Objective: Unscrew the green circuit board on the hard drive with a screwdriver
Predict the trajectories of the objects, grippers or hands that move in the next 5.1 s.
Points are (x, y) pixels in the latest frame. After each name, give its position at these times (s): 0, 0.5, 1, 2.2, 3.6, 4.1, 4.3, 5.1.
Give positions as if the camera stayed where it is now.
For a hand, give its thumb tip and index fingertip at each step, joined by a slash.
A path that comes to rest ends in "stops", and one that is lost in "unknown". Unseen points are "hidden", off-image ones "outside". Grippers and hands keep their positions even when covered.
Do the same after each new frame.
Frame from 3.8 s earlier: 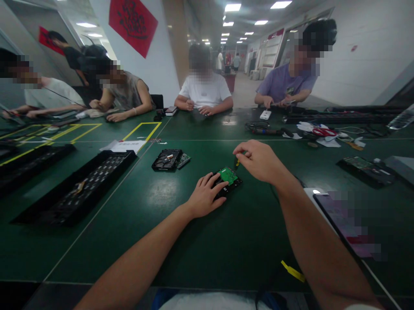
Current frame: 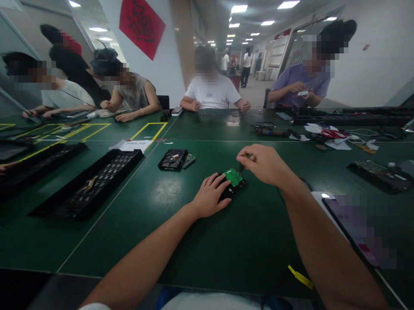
small yellow and black screwdriver: (242, 166) (244, 163) (243, 162) (221, 160) (225, 161) (225, 161) (225, 162) (228, 162)
right hand: (240, 157)/(238, 160) (244, 156)/(238, 158) (243, 158)/(238, 157) (218, 152)/(218, 155) (222, 153)/(222, 157) (222, 153)/(223, 155) (222, 155)/(223, 155) (224, 152)/(224, 157)

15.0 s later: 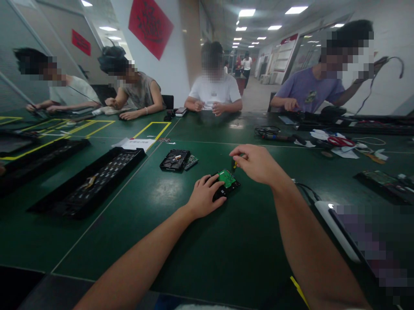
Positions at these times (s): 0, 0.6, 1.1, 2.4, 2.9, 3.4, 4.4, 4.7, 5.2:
small yellow and black screwdriver: (234, 164) (234, 164) (234, 166) (234, 164) (235, 165) (240, 168) (243, 162) stops
right hand: (236, 156)/(230, 157) (235, 156)/(230, 157) (230, 157)/(236, 160) (233, 159)/(233, 158) (234, 157)/(232, 158) (237, 158)/(235, 160) (246, 152)/(243, 154) (248, 153)/(244, 154) (241, 155)/(245, 157)

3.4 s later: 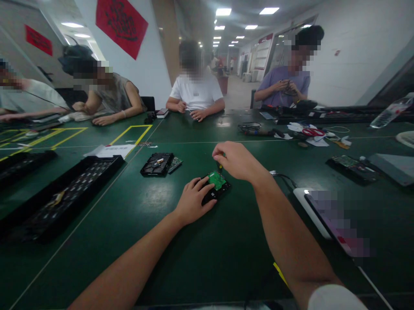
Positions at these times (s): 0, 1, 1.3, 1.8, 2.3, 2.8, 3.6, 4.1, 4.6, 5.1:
small yellow and black screwdriver: (220, 166) (223, 159) stops
left hand: (214, 200)/(215, 185) (222, 194)/(221, 179) stops
right hand: (216, 156)/(214, 158) (224, 149)/(222, 152) (227, 150)/(223, 152) (220, 152)/(225, 154) (224, 151)/(223, 151) (224, 148)/(223, 151) (222, 152)/(220, 154) (221, 153)/(219, 154) (220, 154)/(226, 157) (222, 151)/(224, 153)

